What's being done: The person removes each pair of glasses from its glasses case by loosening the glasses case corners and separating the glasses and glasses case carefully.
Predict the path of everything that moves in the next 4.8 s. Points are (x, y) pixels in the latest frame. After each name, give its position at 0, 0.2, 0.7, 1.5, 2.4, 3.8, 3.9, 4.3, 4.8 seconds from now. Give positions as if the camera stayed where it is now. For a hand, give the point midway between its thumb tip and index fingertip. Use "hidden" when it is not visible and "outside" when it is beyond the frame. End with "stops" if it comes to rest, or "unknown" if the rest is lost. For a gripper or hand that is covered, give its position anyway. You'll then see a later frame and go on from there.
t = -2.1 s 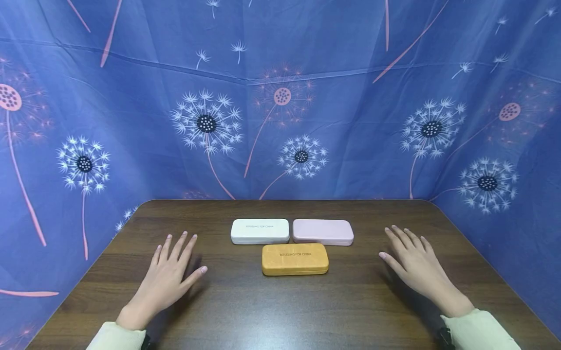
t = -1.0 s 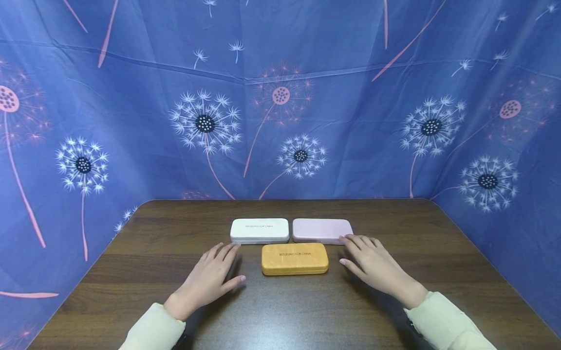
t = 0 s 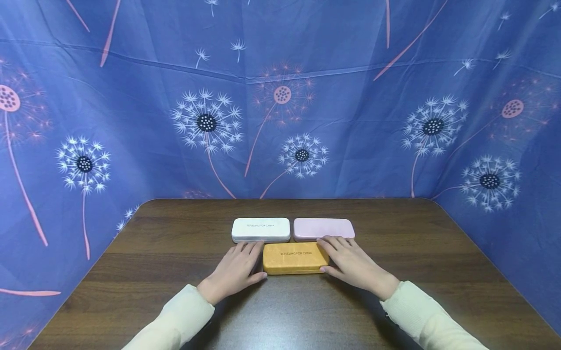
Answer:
orange glasses case: (296, 258) (296, 258) (296, 258) (295, 259) (295, 273) stops
left hand: (269, 260) (270, 260) (273, 261) (273, 263) (271, 277) (272, 280) stops
right hand: (325, 257) (323, 258) (321, 259) (320, 261) (321, 276) stops

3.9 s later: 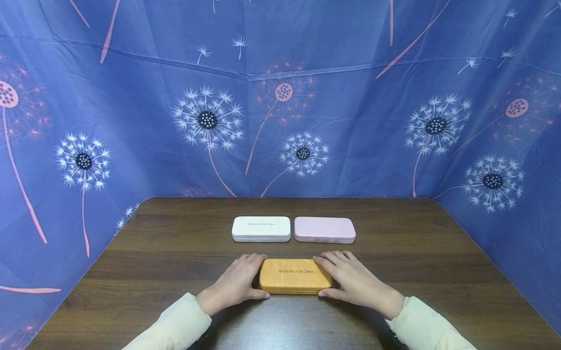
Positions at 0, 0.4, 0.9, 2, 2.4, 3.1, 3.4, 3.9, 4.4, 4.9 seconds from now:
right hand: (322, 278) (321, 278) (322, 277) (322, 274) (322, 272) (322, 269) (322, 269) (322, 268) (322, 265) (323, 256)

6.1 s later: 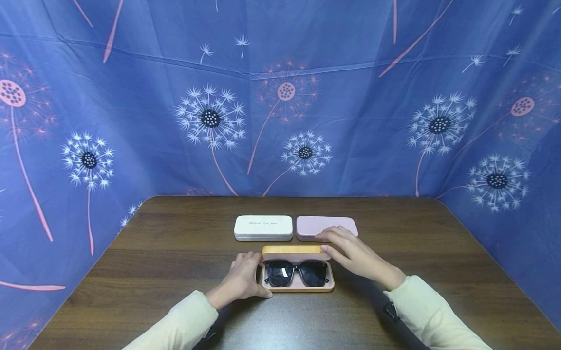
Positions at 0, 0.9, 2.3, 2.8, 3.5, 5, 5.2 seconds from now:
right hand: (324, 246) (315, 258) (304, 276) stops

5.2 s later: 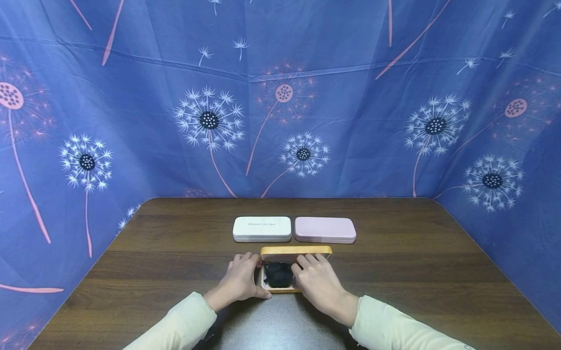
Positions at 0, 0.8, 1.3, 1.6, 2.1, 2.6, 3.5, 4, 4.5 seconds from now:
black sunglasses: (291, 274) (293, 273) (299, 273) (307, 275) (322, 274) (348, 269) (381, 262) (391, 258) (394, 258)
right hand: (303, 277) (306, 273) (312, 271) (319, 273) (336, 272) (360, 268) (394, 259) (404, 258) (406, 259)

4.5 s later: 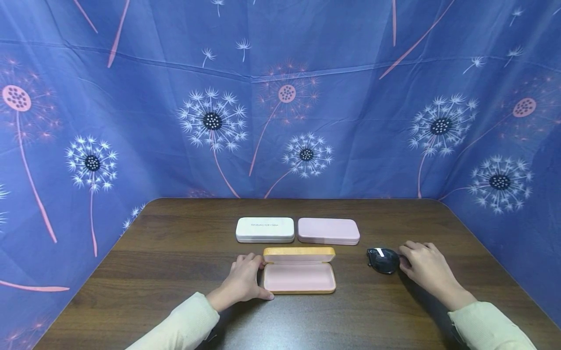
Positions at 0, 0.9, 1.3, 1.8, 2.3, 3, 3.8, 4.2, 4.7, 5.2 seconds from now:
right hand: (411, 261) (410, 261) (409, 262) (401, 254) (377, 252) (349, 252) (328, 250) (325, 253) stops

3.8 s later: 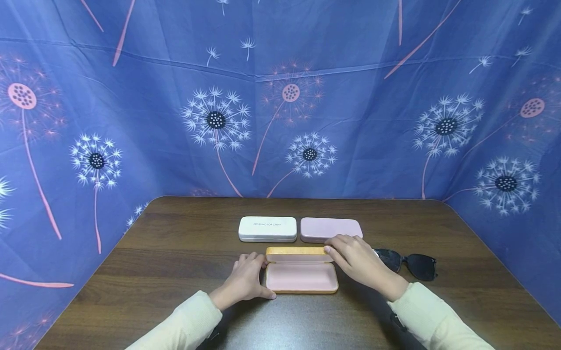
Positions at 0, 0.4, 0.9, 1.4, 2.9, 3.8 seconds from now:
right hand: (331, 250) (328, 253) (326, 254) (328, 255) (323, 261) (323, 267)

